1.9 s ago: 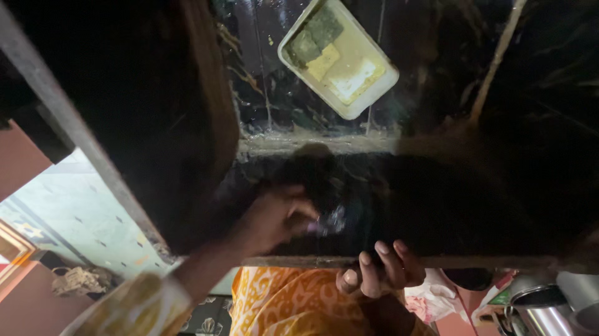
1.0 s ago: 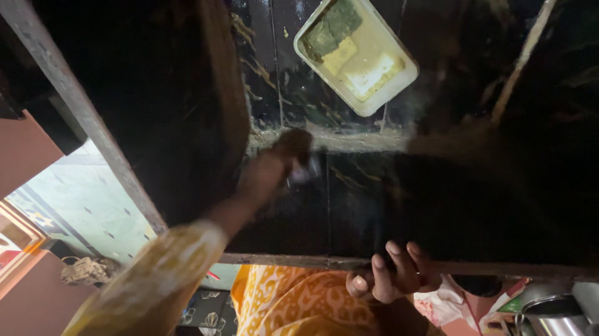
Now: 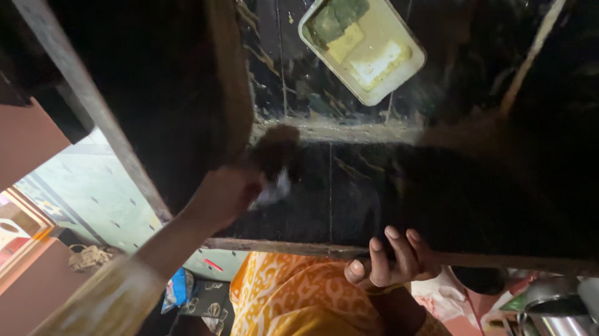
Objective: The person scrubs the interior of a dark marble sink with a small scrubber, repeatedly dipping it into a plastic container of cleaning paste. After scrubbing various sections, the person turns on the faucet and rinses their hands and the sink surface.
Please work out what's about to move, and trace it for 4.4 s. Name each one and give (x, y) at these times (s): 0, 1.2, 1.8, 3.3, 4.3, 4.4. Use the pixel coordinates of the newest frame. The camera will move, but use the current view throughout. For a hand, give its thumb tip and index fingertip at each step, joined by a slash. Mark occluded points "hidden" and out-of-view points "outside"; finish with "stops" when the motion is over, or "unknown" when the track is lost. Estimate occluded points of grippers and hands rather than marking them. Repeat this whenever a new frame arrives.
steel wool scrubber: (272, 190) (240, 219) (318, 210) (241, 234) (310, 190) (316, 242)
left hand: (251, 203)/(256, 190) (216, 234)/(220, 219) (301, 250)/(309, 233) (198, 260)/(194, 227) (191, 239)/(190, 211) (191, 235)/(188, 210)
right hand: (368, 265)/(380, 238) (338, 268)/(340, 246) (335, 245)/(321, 211) (263, 235)/(242, 234) (333, 190)/(335, 189) (342, 246)/(322, 241)

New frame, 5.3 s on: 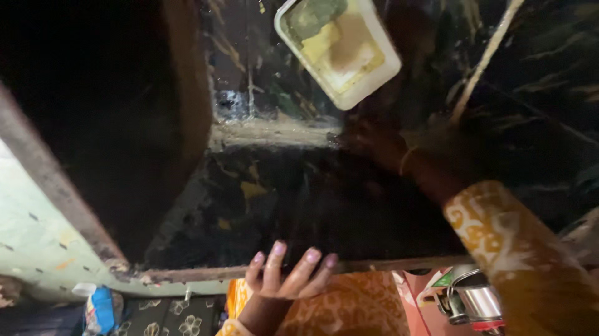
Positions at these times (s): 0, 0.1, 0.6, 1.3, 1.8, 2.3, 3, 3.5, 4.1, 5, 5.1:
steel wool scrubber: (337, 139) (335, 164) (369, 157) (411, 148) (411, 160) (352, 182) (243, 223) (220, 190) (228, 225) (260, 161) (280, 198)
left hand: (331, 261)/(329, 254) (324, 271)/(326, 251) (345, 264)/(335, 221) (399, 271)/(389, 224) (413, 290)/(391, 239) (356, 283)/(329, 244) (155, 315)/(98, 265) (159, 310)/(105, 259) (158, 281)/(145, 220) (147, 284)/(136, 220) (145, 282)/(131, 219)
right hand: (345, 147)/(332, 140) (364, 184)/(344, 177) (390, 144)/(375, 138) (422, 164)/(406, 155) (423, 162)/(416, 156) (348, 211)/(341, 202) (252, 219)/(239, 218) (214, 195)/(209, 191) (257, 226)/(250, 220) (284, 166)/(270, 162) (290, 190)/(282, 188)

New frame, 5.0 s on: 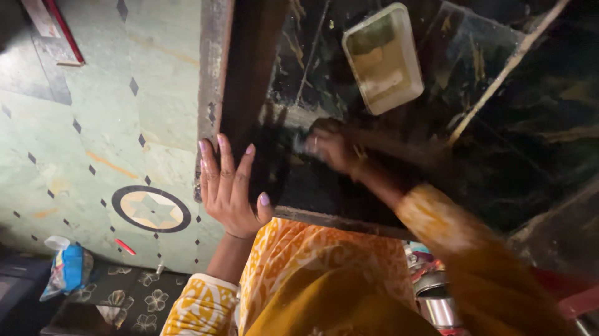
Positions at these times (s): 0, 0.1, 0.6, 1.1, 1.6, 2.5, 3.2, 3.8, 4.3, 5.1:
steel wool scrubber: (302, 143) (314, 176) (337, 204) (352, 205) (352, 193) hidden hidden (410, 150) (419, 144) (397, 165)
left hand: (261, 186)/(251, 143) (260, 184)/(249, 141) (260, 181)/(250, 139) (311, 192)/(303, 151) (330, 189)/(323, 150) (334, 189)/(330, 149) (341, 191)/(336, 151) (391, 196)/(386, 157) (394, 197)/(388, 158) (382, 194)/(376, 153)
right hand: (321, 151)/(311, 146) (324, 171)/(317, 168) (349, 198)/(343, 195) (364, 194)/(360, 189) (369, 191)/(365, 189) (372, 152)/(369, 150) (405, 161)/(393, 158) (413, 155)/(416, 153) (420, 150)/(418, 148) (414, 180)/(401, 174)

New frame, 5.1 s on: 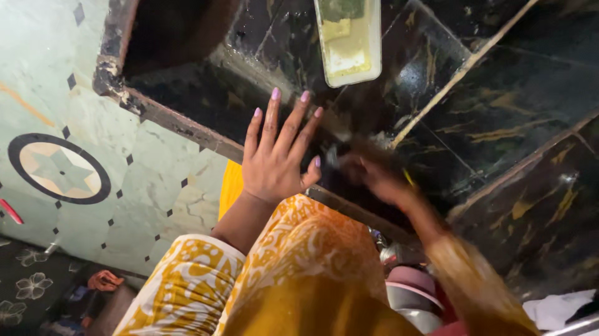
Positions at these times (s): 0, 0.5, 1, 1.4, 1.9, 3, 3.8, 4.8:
steel wool scrubber: (337, 157) (330, 146) (307, 122) (293, 125) (265, 121) (220, 59) (234, 132) (254, 112)
left hand: (316, 158)/(318, 111) (319, 159)/(323, 114) (295, 168)/(270, 130) (252, 147)/(209, 111) (253, 160)/(213, 127) (244, 166)/(202, 138) (253, 166)/(206, 142) (251, 148)/(205, 119)
right hand: (350, 174)/(339, 167) (333, 157)/(321, 150) (312, 130)/(304, 118) (307, 135)/(298, 127) (289, 123)/(278, 124) (216, 63)/(202, 52) (257, 127)/(243, 118) (278, 116)/(269, 115)

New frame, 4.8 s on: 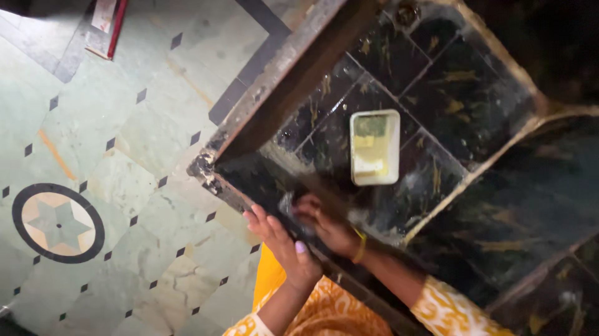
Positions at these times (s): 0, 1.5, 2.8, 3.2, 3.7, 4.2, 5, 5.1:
steel wool scrubber: (292, 206) (344, 247) (345, 216) (382, 155) (369, 150) (360, 141) (370, 174) (361, 208)
left hand: (301, 242)/(273, 216) (306, 204)/(320, 179) (327, 218)/(311, 214) (322, 209)/(327, 192) (342, 176)/(346, 163) (334, 176)/(342, 157) (327, 172)/(342, 152) (309, 162)/(322, 145)
right hand: (312, 213)/(303, 210) (348, 262)/(347, 252) (355, 223)/(352, 218) (384, 166)/(381, 160) (370, 157)/(374, 150) (361, 147)/(365, 141) (359, 193)/(366, 181) (353, 219)/(358, 207)

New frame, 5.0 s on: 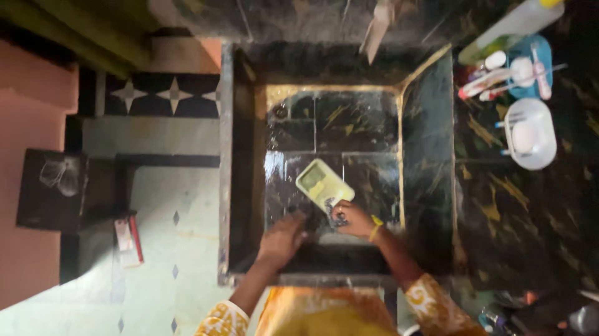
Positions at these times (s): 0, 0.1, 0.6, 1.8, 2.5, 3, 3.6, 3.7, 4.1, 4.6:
steel wool scrubber: (335, 214) (346, 239) (324, 257) (254, 264) (313, 264) hidden hidden hidden (411, 260) (423, 264)
left hand: (301, 235)/(300, 216) (283, 238)/(282, 223) (244, 244)/(242, 238) (231, 243)/(229, 242) (243, 243)/(238, 242) (302, 253)/(294, 247) (301, 251)/(294, 245) (301, 251)/(295, 245) (304, 250)/(297, 244) (383, 297)/(388, 270)
right hand: (339, 230)/(336, 220) (347, 250)/(343, 240) (333, 266)/(329, 258) (271, 270)/(266, 261) (314, 282)/(321, 264) (395, 270)/(398, 262) (408, 270)/(410, 259) (373, 268)/(377, 259) (414, 265)/(411, 257) (429, 265)/(418, 263)

